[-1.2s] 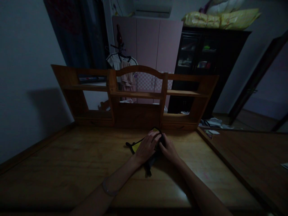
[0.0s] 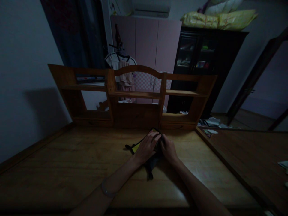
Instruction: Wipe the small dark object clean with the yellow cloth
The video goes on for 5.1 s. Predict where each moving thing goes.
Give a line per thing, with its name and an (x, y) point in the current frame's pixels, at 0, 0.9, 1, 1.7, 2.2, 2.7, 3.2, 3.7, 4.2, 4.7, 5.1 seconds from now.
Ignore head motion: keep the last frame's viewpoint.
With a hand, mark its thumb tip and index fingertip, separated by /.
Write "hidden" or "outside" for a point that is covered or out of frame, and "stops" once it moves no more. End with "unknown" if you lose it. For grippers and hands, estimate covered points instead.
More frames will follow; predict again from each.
yellow and gray cloth: (145, 149) (143, 150) (142, 150) (140, 144) (141, 145) (143, 144) (144, 144) (149, 138) stops
right hand: (161, 140)/(159, 135) (160, 144)/(155, 139) (160, 145)/(156, 141) (157, 144)/(155, 137) (159, 145)/(157, 134) stops

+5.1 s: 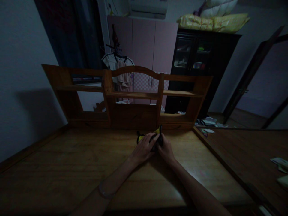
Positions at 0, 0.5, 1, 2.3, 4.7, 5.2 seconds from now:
yellow and gray cloth: (147, 139) (147, 139) (147, 139) (142, 144) (146, 146) (145, 147)

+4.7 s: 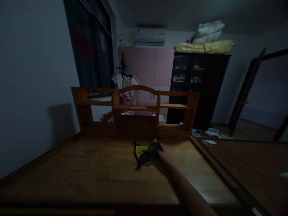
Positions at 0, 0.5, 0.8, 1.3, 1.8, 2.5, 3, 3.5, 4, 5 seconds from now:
yellow and gray cloth: (145, 152) (144, 153) (144, 151) (144, 148) (146, 147) (143, 149) (143, 150) (143, 150) (143, 150) (140, 147)
small dark round jar: (153, 148) (153, 149) (153, 149) (153, 150) (151, 147) (152, 150) (151, 150) (151, 150) (152, 151) (147, 144)

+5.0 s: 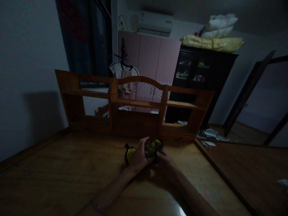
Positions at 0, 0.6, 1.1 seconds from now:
yellow and gray cloth: (142, 153) (156, 148) (154, 148)

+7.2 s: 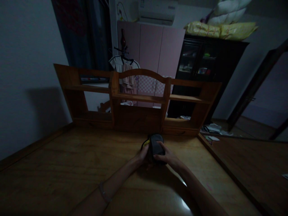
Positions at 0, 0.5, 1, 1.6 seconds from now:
right hand: (155, 157)/(155, 143) (157, 160)/(155, 143) (162, 157)/(156, 144) (162, 151)/(158, 149)

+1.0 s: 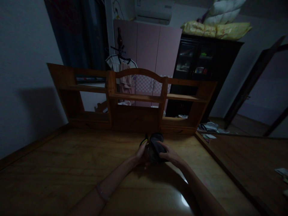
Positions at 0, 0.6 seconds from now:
right hand: (160, 156)/(154, 143) (159, 150)/(156, 148)

